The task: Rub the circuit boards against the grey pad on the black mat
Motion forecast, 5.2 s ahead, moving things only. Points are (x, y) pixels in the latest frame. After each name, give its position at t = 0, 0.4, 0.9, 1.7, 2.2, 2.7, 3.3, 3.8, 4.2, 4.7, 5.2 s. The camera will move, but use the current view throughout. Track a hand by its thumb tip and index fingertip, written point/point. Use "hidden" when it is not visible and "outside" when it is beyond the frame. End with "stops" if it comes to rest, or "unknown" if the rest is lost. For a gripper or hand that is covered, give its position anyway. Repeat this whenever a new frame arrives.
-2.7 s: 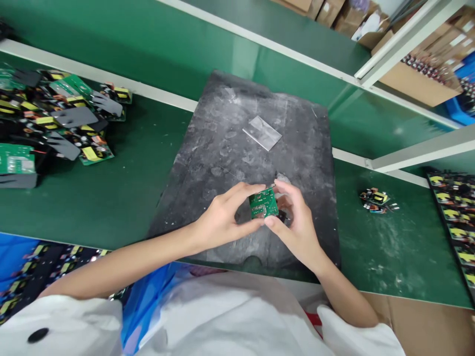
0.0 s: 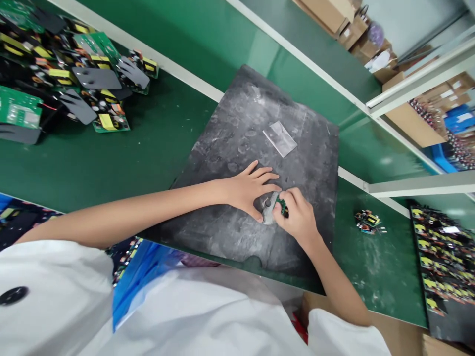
small green circuit board: (284, 208) (284, 205) (279, 224) (279, 222) (287, 206) (284, 207) (281, 217) (285, 209) (282, 217) (276, 225) (277, 223)
right hand: (278, 209)/(275, 206) (279, 205)/(278, 204) (274, 213)/(274, 214) (274, 211)/(274, 215) (279, 204)/(279, 207) (277, 211)/(281, 204) (276, 214)/(278, 216) (279, 210)/(280, 213) (276, 212)/(279, 215) (270, 221)/(274, 220) (269, 232)/(273, 219)

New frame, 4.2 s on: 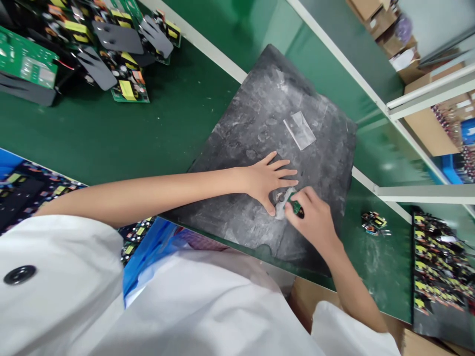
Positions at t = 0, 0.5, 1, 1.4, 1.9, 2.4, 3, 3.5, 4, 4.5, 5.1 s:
small green circuit board: (296, 208) (290, 215) (291, 213) (292, 214) (287, 219) (295, 206) (285, 220) (292, 206) (300, 196) (298, 200) (285, 222)
right hand: (290, 203)/(292, 206) (284, 211)/(288, 209) (281, 221)/(287, 208) (283, 217)/(288, 212) (285, 211)/(289, 212) (288, 208)/(292, 206) (284, 211)/(288, 210) (288, 206)/(291, 203) (294, 200)/(296, 197) (292, 201)/(294, 199) (285, 210)/(288, 209)

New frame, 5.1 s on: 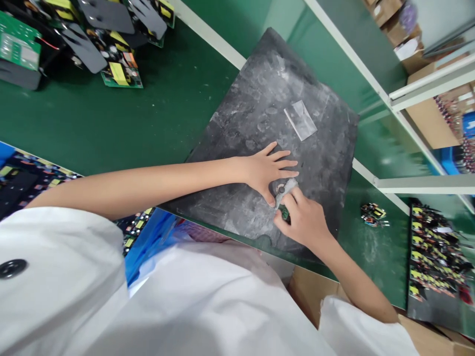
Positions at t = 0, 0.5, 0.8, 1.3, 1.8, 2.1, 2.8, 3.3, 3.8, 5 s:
small green circuit board: (285, 213) (303, 185) (289, 206) (301, 196) (314, 195) (318, 195) (290, 210) (297, 199) (286, 216) (299, 194)
right hand: (285, 200)/(288, 199) (294, 191)/(296, 189) (288, 199)/(290, 197) (295, 195)/(297, 195) (307, 193)/(309, 193) (311, 192)/(313, 192) (287, 203)/(291, 203) (288, 201)/(292, 200) (284, 205)/(288, 205) (289, 200)/(291, 198)

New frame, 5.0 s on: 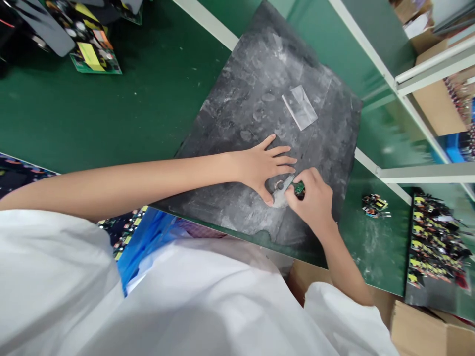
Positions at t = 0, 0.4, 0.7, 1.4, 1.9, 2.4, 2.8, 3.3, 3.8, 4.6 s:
small green circuit board: (298, 189) (298, 188) (293, 196) (290, 203) (301, 188) (287, 205) (283, 210) (298, 189) (281, 213) (292, 201)

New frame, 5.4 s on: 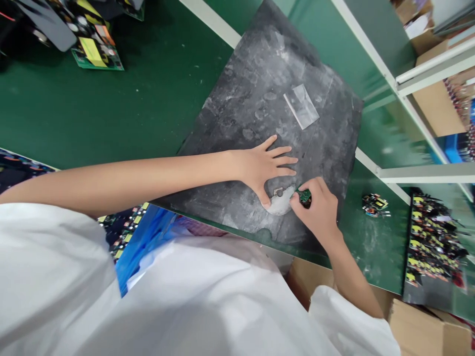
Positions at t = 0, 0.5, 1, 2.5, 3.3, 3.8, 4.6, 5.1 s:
small green circuit board: (304, 197) (304, 181) (303, 188) (302, 195) (295, 200) (285, 214) (285, 213) (283, 220)
left hand: (270, 207)/(297, 175) (274, 200)/(298, 171) stops
right hand: (296, 195)/(300, 195) (299, 179)/(303, 178) (293, 191)/(296, 191) (292, 196)/(296, 195) (287, 199)/(291, 199) (283, 205)/(287, 204) (282, 206)/(286, 206) (282, 209)/(286, 209)

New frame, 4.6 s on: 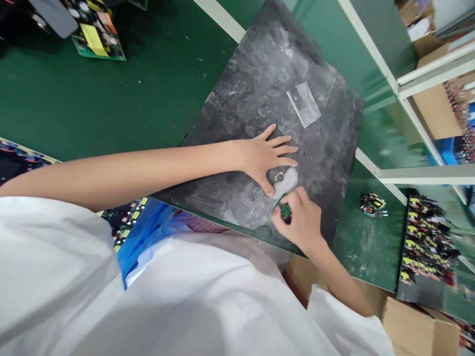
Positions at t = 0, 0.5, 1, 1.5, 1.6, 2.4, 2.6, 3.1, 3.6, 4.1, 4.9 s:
small green circuit board: (285, 211) (283, 217) (286, 213) (295, 200) (307, 186) (298, 195) (292, 198) (283, 208) (299, 186) (303, 177) (303, 178)
right hand: (283, 204)/(286, 203) (282, 207)/(286, 207) (283, 205)/(288, 205) (288, 197)/(292, 197) (296, 190)/(299, 189) (291, 193)/(293, 191) (288, 194)/(291, 193) (282, 197)/(286, 197) (290, 187)/(293, 186) (293, 180)/(296, 179) (292, 181)/(295, 180)

